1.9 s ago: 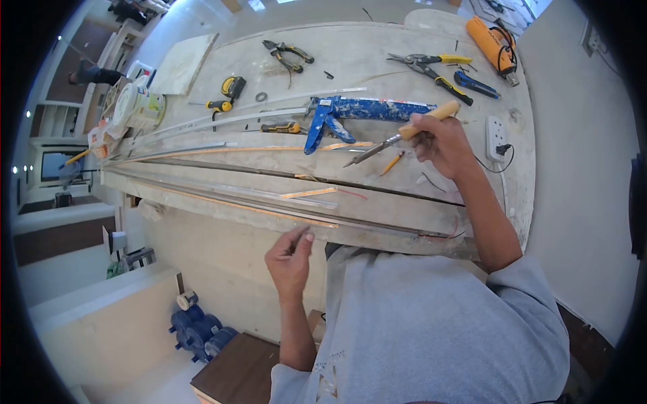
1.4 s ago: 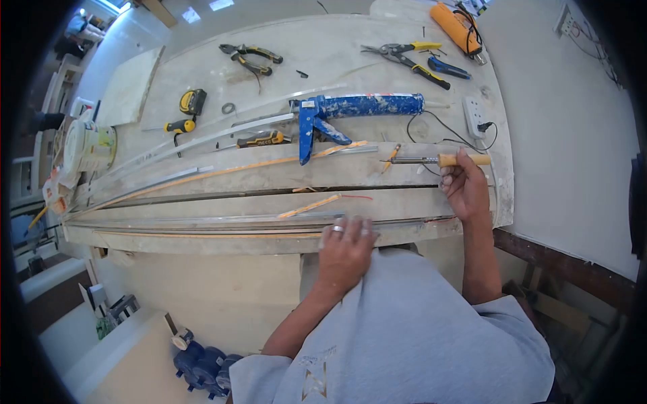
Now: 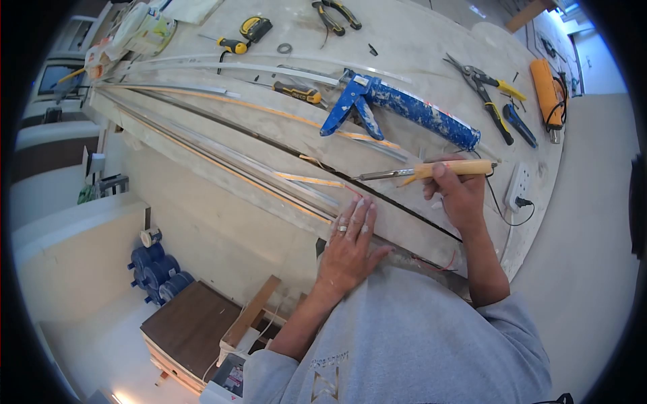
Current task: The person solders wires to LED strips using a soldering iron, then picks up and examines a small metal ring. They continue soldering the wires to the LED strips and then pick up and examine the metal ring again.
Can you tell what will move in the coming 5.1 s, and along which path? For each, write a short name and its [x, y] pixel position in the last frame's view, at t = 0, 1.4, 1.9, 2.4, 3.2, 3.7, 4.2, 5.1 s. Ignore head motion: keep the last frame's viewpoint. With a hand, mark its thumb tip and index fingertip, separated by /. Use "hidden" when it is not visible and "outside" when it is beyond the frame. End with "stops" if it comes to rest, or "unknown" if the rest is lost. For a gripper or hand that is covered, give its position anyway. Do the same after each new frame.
soldering iron with wooden handle: [423, 171] [405, 166] [405, 167] hidden hidden [403, 167] [406, 168] [470, 167]
left hand: [385, 247]/[374, 202] [390, 250]/[374, 202] [397, 253]/[377, 205] [399, 254]/[378, 205] unknown
right hand: [441, 160]/[434, 160] [417, 153]/[412, 158] [418, 153]/[414, 158] unknown

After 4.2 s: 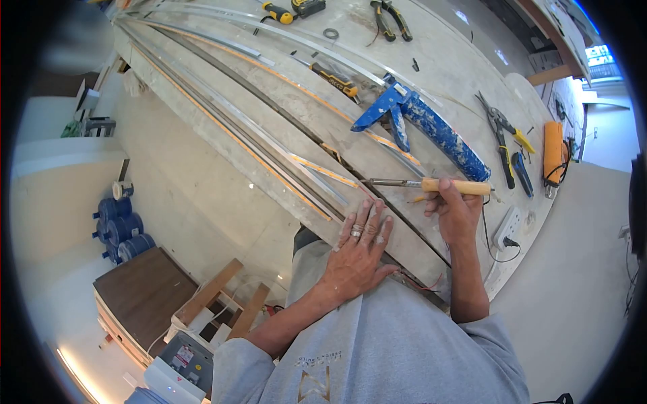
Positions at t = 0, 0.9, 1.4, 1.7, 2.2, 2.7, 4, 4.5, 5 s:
soldering iron with wooden handle: [427, 185] [482, 200] [470, 183] [465, 182] [427, 177] [422, 173] stops
left hand: [395, 267]/[389, 214] [390, 237]/[401, 226] [381, 220]/[387, 201] stops
right hand: [446, 177]/[437, 176] [500, 201]/[491, 196] [490, 182]/[479, 178] [484, 180]/[474, 176] [444, 169]/[439, 166] [438, 163]/[434, 164] [439, 155]/[430, 161] stops

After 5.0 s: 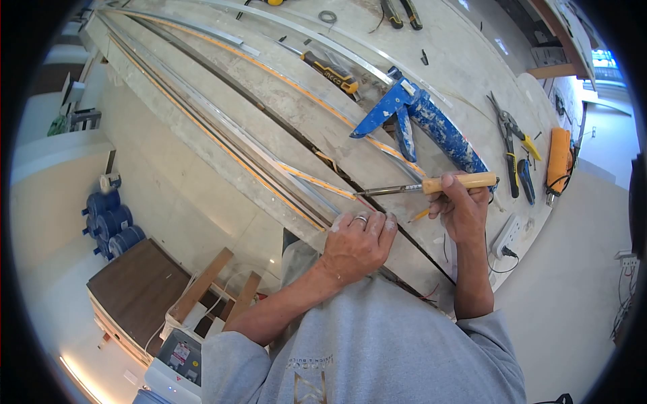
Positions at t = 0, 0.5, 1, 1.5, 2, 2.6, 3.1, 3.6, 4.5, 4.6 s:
soldering iron with wooden handle: [428, 186] [429, 187] [429, 188] [428, 188] [427, 188] [430, 189] [504, 233] [498, 268] [471, 217] [468, 213]
orange LED strip with red wire lead: [304, 177] [304, 177] [304, 177] [304, 177] [304, 177] [304, 177] [307, 175] [299, 170] [254, 151] [248, 147]
left hand: [382, 234]/[387, 215] [383, 232]/[387, 214] [383, 233]/[387, 215] [383, 233]/[388, 214] [382, 233]/[388, 214] [380, 235]/[387, 215] [377, 233]/[403, 219] [376, 234]/[384, 221] [333, 222]/[341, 209] [318, 204]/[328, 187]
right hand: [449, 174]/[441, 173] [450, 174]/[443, 173] [449, 177]/[442, 176] [448, 176]/[441, 175] [445, 178]/[438, 178] [450, 179]/[443, 178] [525, 236]/[514, 228] [514, 271]/[506, 263] [493, 215]/[481, 207] [490, 211]/[479, 204]

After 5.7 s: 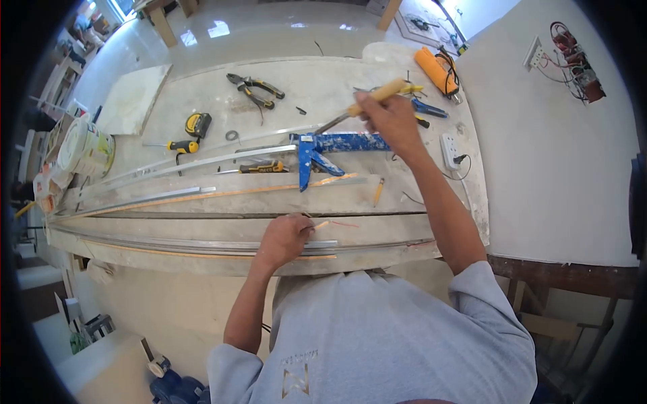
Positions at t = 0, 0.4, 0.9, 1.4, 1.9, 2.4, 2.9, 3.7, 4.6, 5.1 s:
soldering iron with wooden handle: [357, 109] [310, 103] stops
orange LED strip with red wire lead: [317, 226] [319, 227] [320, 228] [320, 232] [320, 233] [319, 231] [318, 232] [320, 218] [249, 248] [253, 247]
right hand: [362, 92]/[362, 108] [300, 89]/[316, 102] [330, 142]/[342, 145] [348, 231]/[351, 224] [346, 225]/[348, 220] [337, 225]/[335, 211] [327, 225]/[331, 222] [332, 245]/[337, 231] [342, 237]/[342, 228] [340, 235]/[335, 228]

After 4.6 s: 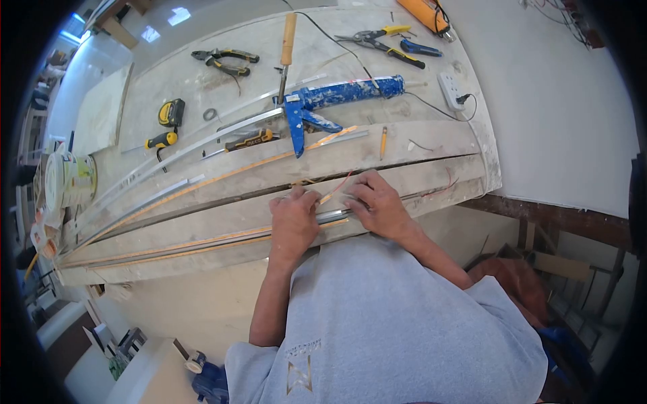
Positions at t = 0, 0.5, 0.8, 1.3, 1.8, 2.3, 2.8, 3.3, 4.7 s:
soldering iron with wooden handle: [286, 60] [286, 60] [286, 60] [286, 60] [286, 60] [286, 60] [287, 53] [389, 23] [391, 180]
orange LED strip with red wire lead: [253, 231] [257, 229] [256, 230] [254, 231] [252, 232] [253, 231] [194, 250] [188, 253] [248, 233]
left hand: [312, 203]/[319, 198] [316, 204]/[319, 198] [317, 206]/[318, 199] [313, 224]/[316, 201] [314, 224]/[316, 201] [314, 228]/[315, 203] [314, 228]/[311, 205] [320, 231]/[316, 206] [323, 227]/[317, 207]
right hand: [351, 200]/[350, 190] [349, 198]/[342, 191] [349, 205]/[339, 199] [347, 204]/[330, 194] [343, 201]/[329, 193] [352, 140]/[358, 141] [279, 33]/[286, 40] [411, 20]/[395, 17] [402, 179]/[392, 174]

